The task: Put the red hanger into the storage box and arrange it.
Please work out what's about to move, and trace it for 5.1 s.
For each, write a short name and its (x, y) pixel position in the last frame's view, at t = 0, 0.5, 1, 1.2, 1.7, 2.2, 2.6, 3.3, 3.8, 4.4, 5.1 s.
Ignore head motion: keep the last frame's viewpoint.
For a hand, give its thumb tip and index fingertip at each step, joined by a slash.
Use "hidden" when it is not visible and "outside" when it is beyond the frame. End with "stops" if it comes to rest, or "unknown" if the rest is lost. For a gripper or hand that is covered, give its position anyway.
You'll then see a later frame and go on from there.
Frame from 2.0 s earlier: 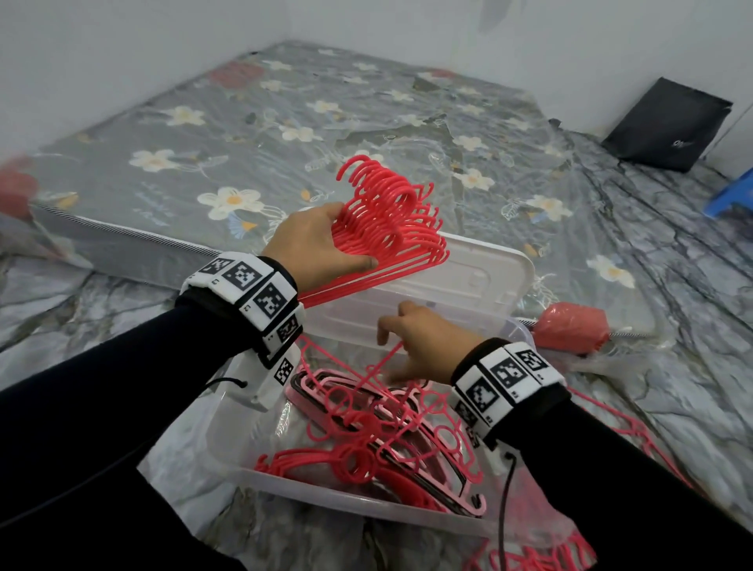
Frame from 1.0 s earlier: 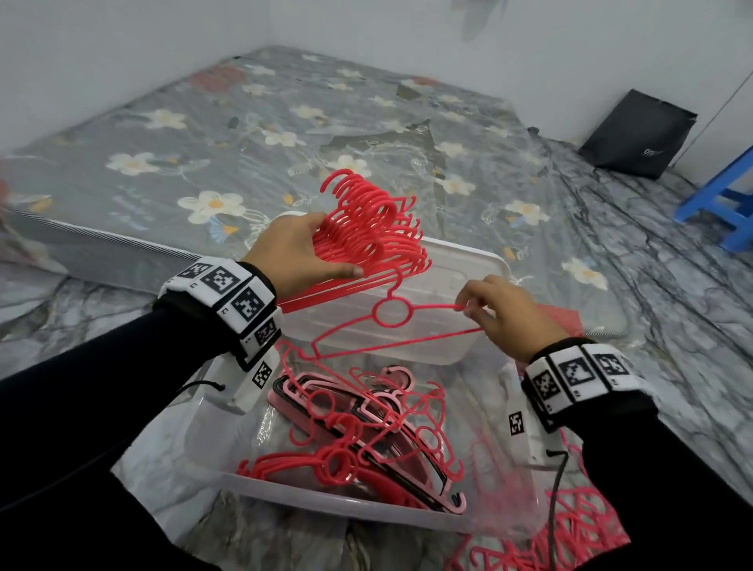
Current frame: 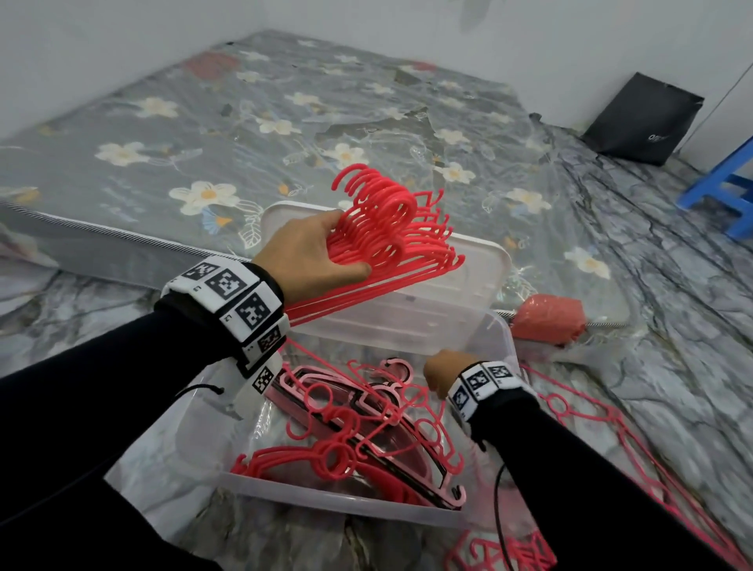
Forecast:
stack of red hangers: (379, 251) (376, 255) (378, 255) (376, 244) (367, 212) (367, 216) (391, 244) (394, 240) (385, 227) (351, 225) (391, 242)
red hanger: hidden (389, 401) (403, 398) (396, 373) (418, 344) (423, 319) (405, 283) hidden hidden hidden hidden
red hanger: hidden hidden hidden hidden hidden hidden (308, 359) (329, 357) (335, 354) (417, 294) (422, 273)
left hand: (374, 269)/(363, 246) (374, 277)/(367, 247) (375, 274)/(366, 253) (376, 264)/(361, 245) (368, 241)/(351, 216) (366, 243)/(346, 220) (391, 280)/(365, 241) (387, 270)/(376, 233) (382, 262)/(365, 221) (359, 257)/(335, 211) (394, 282)/(373, 230)
right hand: (435, 379)/(434, 377) (418, 405)/(418, 392) (423, 416)/(421, 397) (422, 365)/(422, 362) (455, 348)/(448, 344) (460, 309)/(456, 306) (451, 268)/(449, 268) (410, 292)/(419, 286) (344, 338)/(335, 336) (484, 251)/(490, 240) (487, 266)/(494, 257)

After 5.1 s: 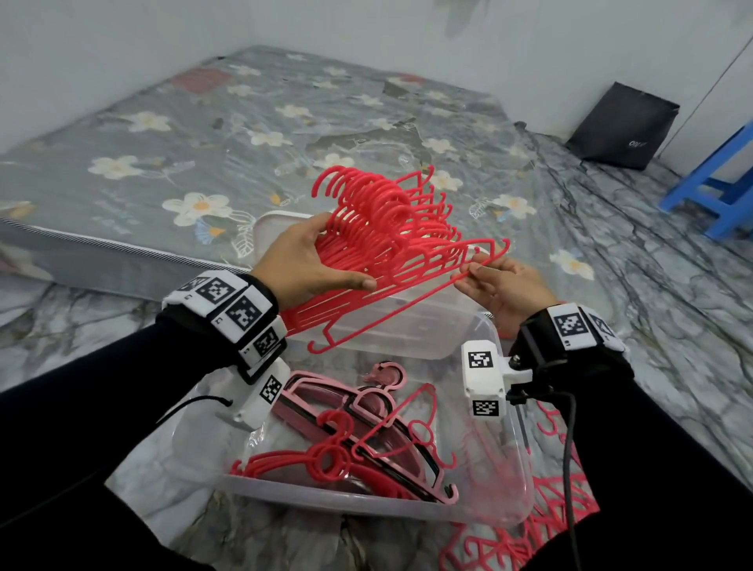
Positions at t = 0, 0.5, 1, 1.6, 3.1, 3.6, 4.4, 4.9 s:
stack of red hangers: (376, 247) (383, 260) (392, 295) (398, 298) (366, 280) (366, 261) (360, 259) (381, 274)
red hanger: (415, 430) (415, 430) (415, 430) (415, 430) (381, 427) (370, 415) (407, 287) (396, 287)
left hand: (379, 284)/(360, 237) (377, 288)/(367, 246) (386, 324)/(386, 292) (378, 330)/(364, 269) (321, 277)/(319, 265) (329, 262)/(324, 260) (365, 287)/(308, 257) (373, 298)/(340, 275)
right hand: (469, 268)/(475, 260) (450, 279)/(471, 270) (427, 296)/(414, 261) (435, 299)/(426, 290) (384, 435)/(389, 419) (403, 394)/(398, 386) (426, 261)/(427, 270) (418, 253)/(418, 264)

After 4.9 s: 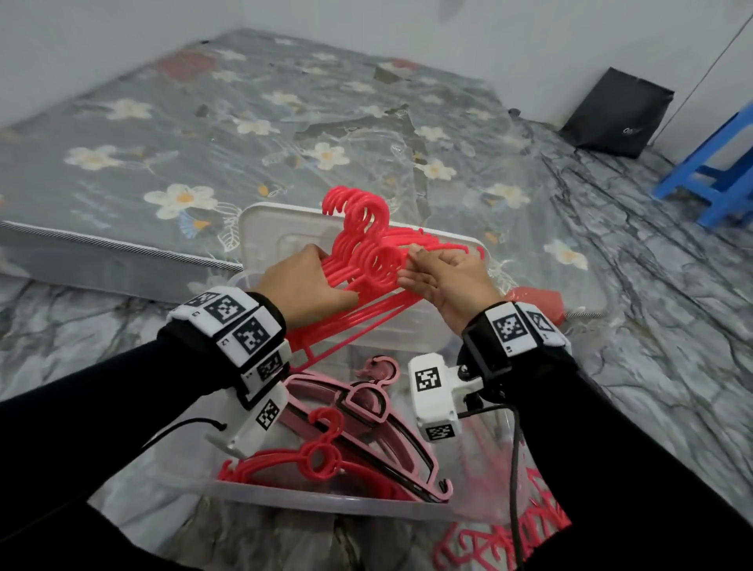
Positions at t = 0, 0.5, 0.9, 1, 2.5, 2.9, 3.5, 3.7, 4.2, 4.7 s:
stack of red hangers: (371, 268) (372, 297) (371, 323) (367, 328) (403, 392) stops
left hand: (363, 293)/(328, 270) (353, 307)/(335, 287) (337, 329)/(337, 320) (336, 333)/(338, 327) (364, 345)/(358, 356) (375, 348)/(359, 351) (380, 349)/(370, 369) (382, 356)/(367, 376) (373, 329)/(363, 353) (343, 332)/(343, 346)
right hand: (409, 245)/(410, 257) (401, 317)/(388, 272) (412, 320)/(404, 319) (407, 326)/(399, 323) (414, 388)/(416, 379) (412, 416)/(420, 394) (430, 392)/(438, 381) (410, 407)/(432, 390) (411, 417)/(428, 405) (389, 400)/(424, 391)

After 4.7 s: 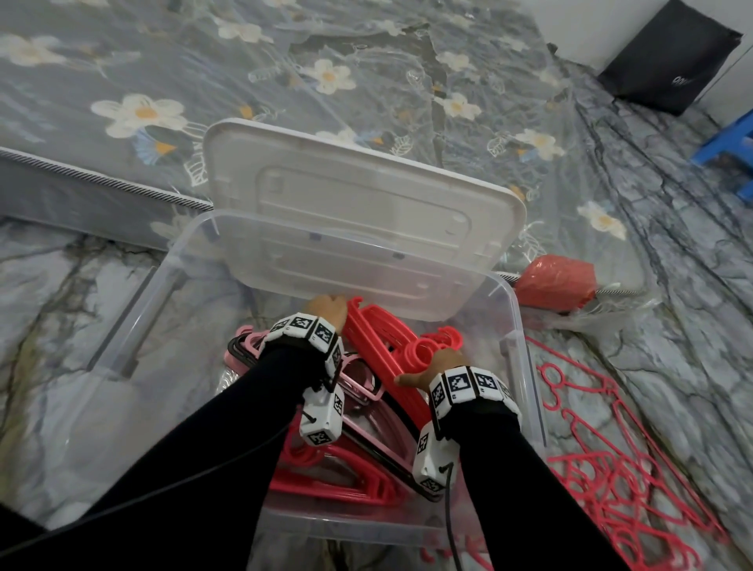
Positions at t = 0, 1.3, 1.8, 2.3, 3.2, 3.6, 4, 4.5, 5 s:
stack of pink and black hangers: (359, 406) (347, 395) (345, 396) (346, 393) (329, 388) stops
tangled pile of red hangers: (612, 494) (612, 494) (612, 494) (612, 494) (612, 494) (612, 494) (601, 557) (602, 551) (578, 525)
left hand: (336, 294)/(336, 310) (287, 339)/(293, 335) (278, 340)/(285, 339) (299, 319)/(301, 307) (641, 466)/(615, 433) (529, 491)/(521, 450) (504, 490)/(489, 452) (520, 487)/(494, 451) (559, 507)/(518, 439)
right hand: (385, 377)/(425, 368) (412, 394)/(421, 383) (414, 389)/(423, 379) (405, 395)/(418, 369) outside outside outside outside (618, 508)/(602, 487)

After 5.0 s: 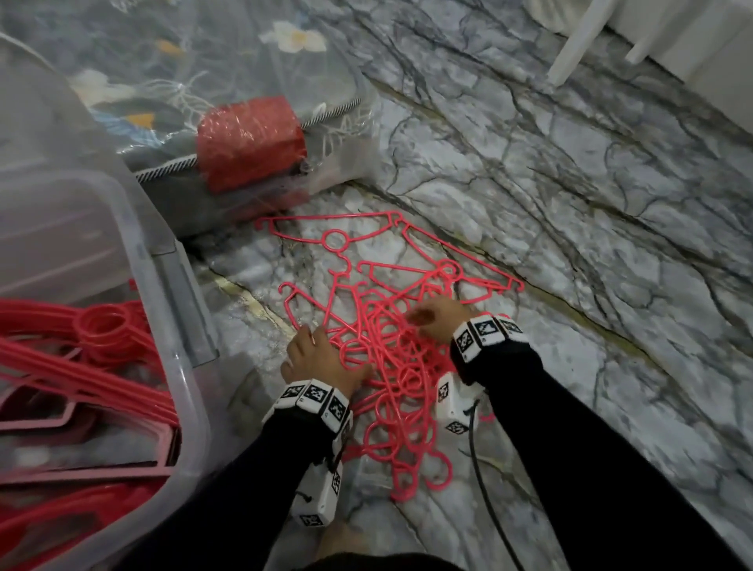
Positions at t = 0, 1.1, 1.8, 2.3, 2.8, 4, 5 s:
tangled pile of red hangers: (394, 365) (394, 369) (394, 369) (404, 360) (394, 363) (399, 347) (414, 315)
red hanger: (453, 261) (458, 297) (501, 287) (461, 300) hidden hidden hidden
left hand: (373, 362)/(317, 326) (336, 266)/(337, 232) unknown
right hand: (420, 326)/(406, 316) (484, 322)/(477, 320) (510, 322)/(503, 314) (437, 387)/(437, 380) (432, 354)/(473, 313) (410, 355)/(437, 353) (426, 325)/(449, 299)

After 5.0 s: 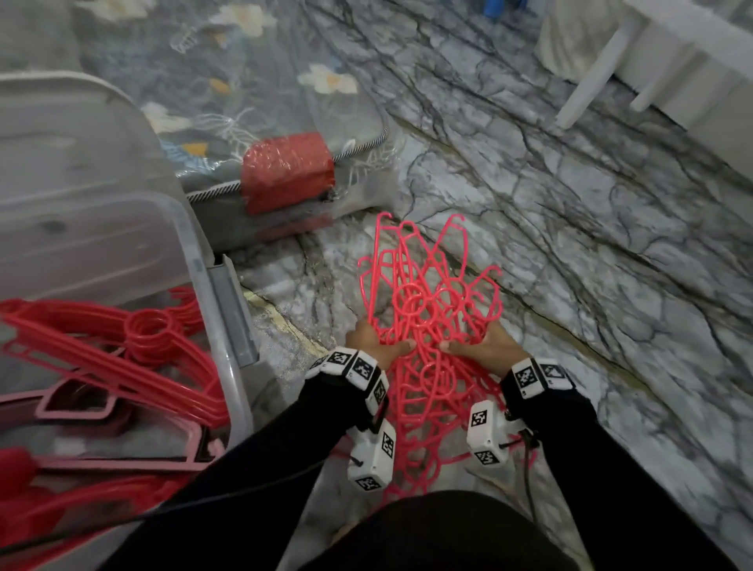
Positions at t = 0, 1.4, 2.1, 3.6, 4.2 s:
tangled pile of red hangers: (426, 336) outside outside hidden hidden
left hand: (414, 342)/(378, 331) outside outside outside outside
right hand: (438, 345)/(459, 322) outside (14, 334)/(39, 318) outside outside

